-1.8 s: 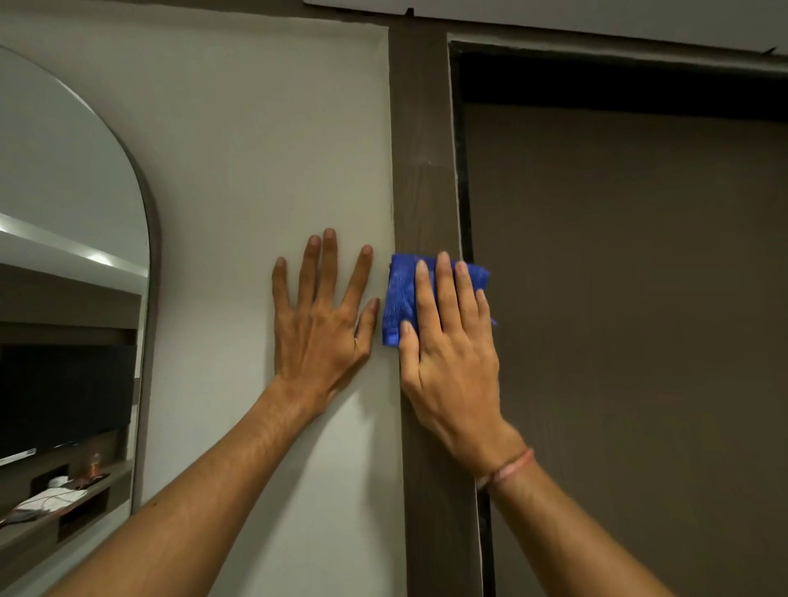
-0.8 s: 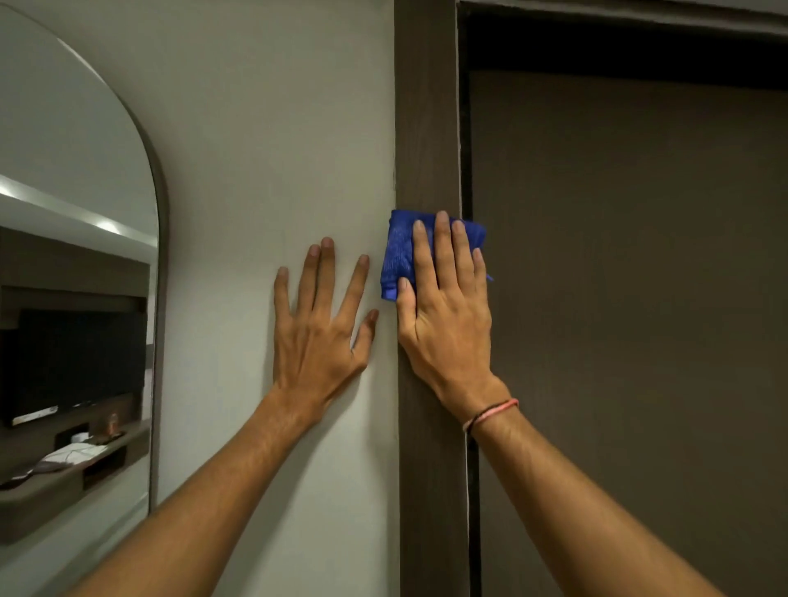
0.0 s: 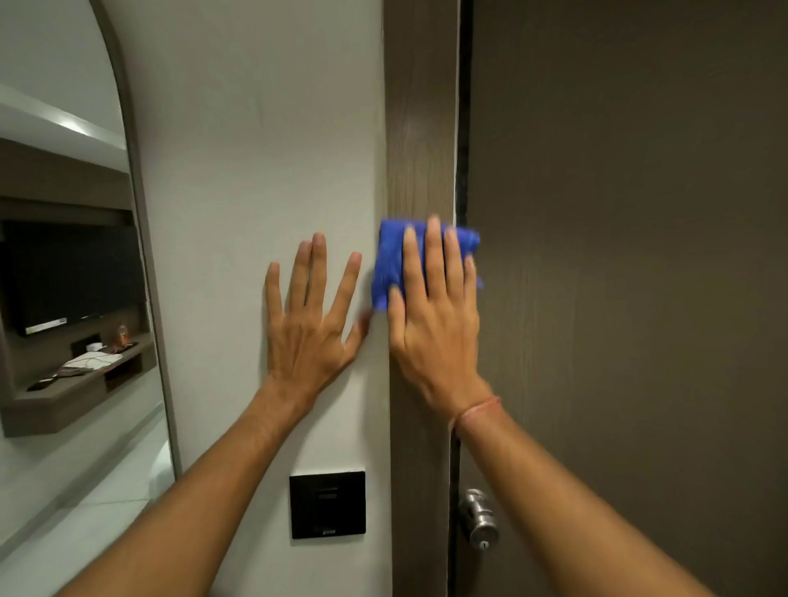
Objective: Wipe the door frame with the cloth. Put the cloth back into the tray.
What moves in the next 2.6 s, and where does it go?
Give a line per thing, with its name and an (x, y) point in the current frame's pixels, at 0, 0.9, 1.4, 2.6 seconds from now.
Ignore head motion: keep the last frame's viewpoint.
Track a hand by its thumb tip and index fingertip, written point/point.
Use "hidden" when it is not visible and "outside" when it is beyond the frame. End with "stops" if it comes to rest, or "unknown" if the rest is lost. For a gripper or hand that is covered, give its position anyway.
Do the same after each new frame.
blue cloth: (421, 263) (420, 170) (427, 180) outside
left hand: (366, 308)/(344, 253) (362, 248)/(343, 198) (386, 204)/(369, 196) outside
right hand: (396, 288)/(417, 235) (402, 192)/(419, 137) (428, 182)/(482, 158) outside

